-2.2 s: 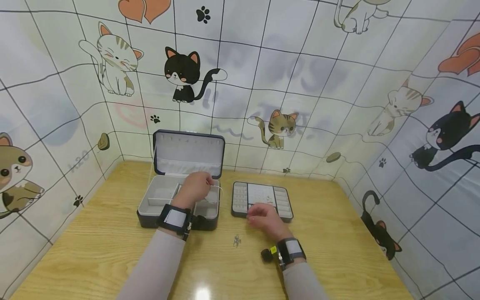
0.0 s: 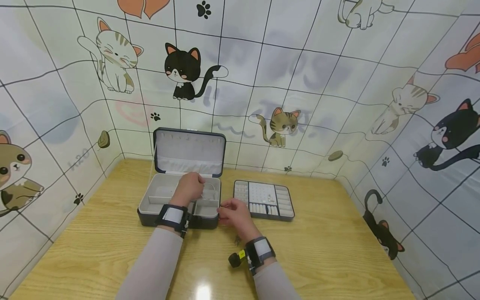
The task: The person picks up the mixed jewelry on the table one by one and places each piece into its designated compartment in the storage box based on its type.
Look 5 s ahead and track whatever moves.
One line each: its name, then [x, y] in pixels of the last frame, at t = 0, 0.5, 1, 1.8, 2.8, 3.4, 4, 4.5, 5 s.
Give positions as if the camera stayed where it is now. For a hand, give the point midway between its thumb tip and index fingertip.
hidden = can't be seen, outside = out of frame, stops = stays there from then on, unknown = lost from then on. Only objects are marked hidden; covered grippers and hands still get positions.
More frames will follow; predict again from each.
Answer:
left hand: [205, 184] [206, 184] [206, 185] [208, 187] [209, 187] [208, 184] [209, 184] [216, 184] [221, 182]
right hand: [221, 208] [221, 208] [221, 208] [221, 208] [221, 208] [221, 208] [221, 208] [221, 208] [232, 218]

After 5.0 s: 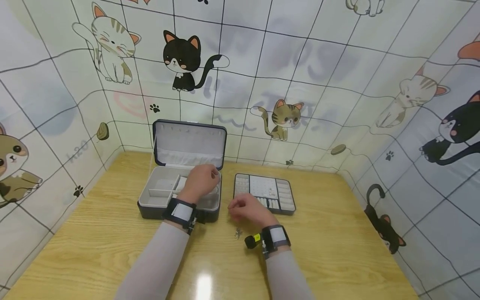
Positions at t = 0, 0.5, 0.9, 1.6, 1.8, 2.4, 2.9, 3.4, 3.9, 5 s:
thin silver chain necklace: [239, 233] [239, 233] [239, 233] [237, 233] [238, 233] [237, 230] [240, 224] [244, 216] [247, 214] [243, 209]
left hand: [221, 176] [230, 182] [231, 183] [231, 183] [232, 183] [230, 180] [233, 176] [245, 180] [254, 190] [245, 192]
right hand: [232, 212] [240, 226] [242, 227] [247, 226] [246, 227] [247, 222] [251, 211] [258, 199] [264, 191] [249, 225]

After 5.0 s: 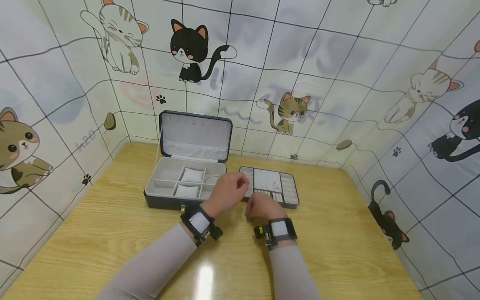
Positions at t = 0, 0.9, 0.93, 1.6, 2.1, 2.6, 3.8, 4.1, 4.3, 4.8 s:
thin silver chain necklace: [247, 202] [252, 198] [252, 198] [263, 190] [265, 190] [260, 190] [251, 189] stops
left hand: [250, 185] [252, 188] [252, 188] [264, 197] [264, 196] [254, 182] [253, 179] [251, 178] [249, 177] [244, 172]
right hand: [253, 217] [258, 202] [259, 201] [269, 187] [272, 185] [270, 186] [255, 188] [258, 187] [261, 187] [265, 186]

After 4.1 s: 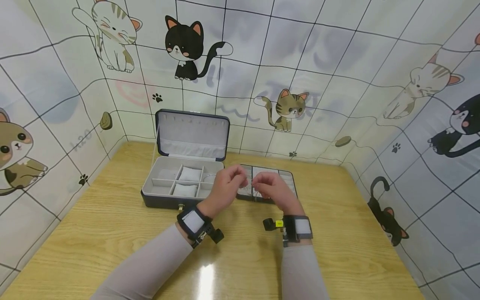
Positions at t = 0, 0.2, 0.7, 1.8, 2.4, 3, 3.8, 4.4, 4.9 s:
thin silver chain necklace: [248, 188] [248, 188] [249, 186] [251, 190] [246, 194] [246, 192] [243, 189] [237, 185] [219, 170]
left hand: [248, 177] [246, 175] [241, 171] [250, 180] [255, 183] [251, 176] [248, 173] [243, 169] [223, 153]
right hand: [256, 186] [259, 185] [263, 184] [265, 173] [255, 177] [257, 176] [245, 192] [233, 187] [222, 171]

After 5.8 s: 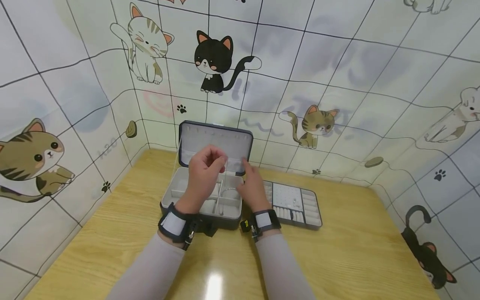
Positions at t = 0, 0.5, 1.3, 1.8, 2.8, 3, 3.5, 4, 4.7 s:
thin silver chain necklace: [224, 187] [224, 186] [233, 174] [235, 158] [240, 148] [240, 150] [238, 153] [238, 158] hidden
left hand: [227, 158] [229, 160] [240, 150] [242, 133] [245, 120] [246, 123] [244, 129] [244, 138] [243, 135]

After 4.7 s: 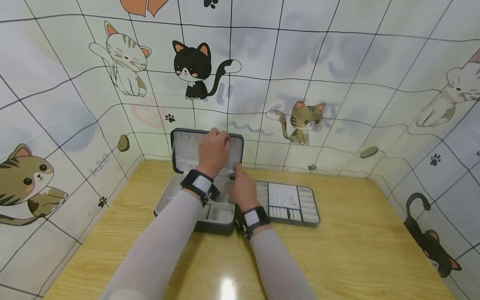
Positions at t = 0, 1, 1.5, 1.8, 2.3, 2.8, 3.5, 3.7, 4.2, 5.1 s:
left hand: [230, 138] [229, 138] [233, 139] [233, 144] [232, 149] [228, 158] [234, 170] [236, 172] [246, 181] [270, 195]
right hand: [236, 177] [236, 177] [236, 177] [236, 177] [236, 177] [236, 176] [235, 172] [234, 171] [251, 175] [312, 188]

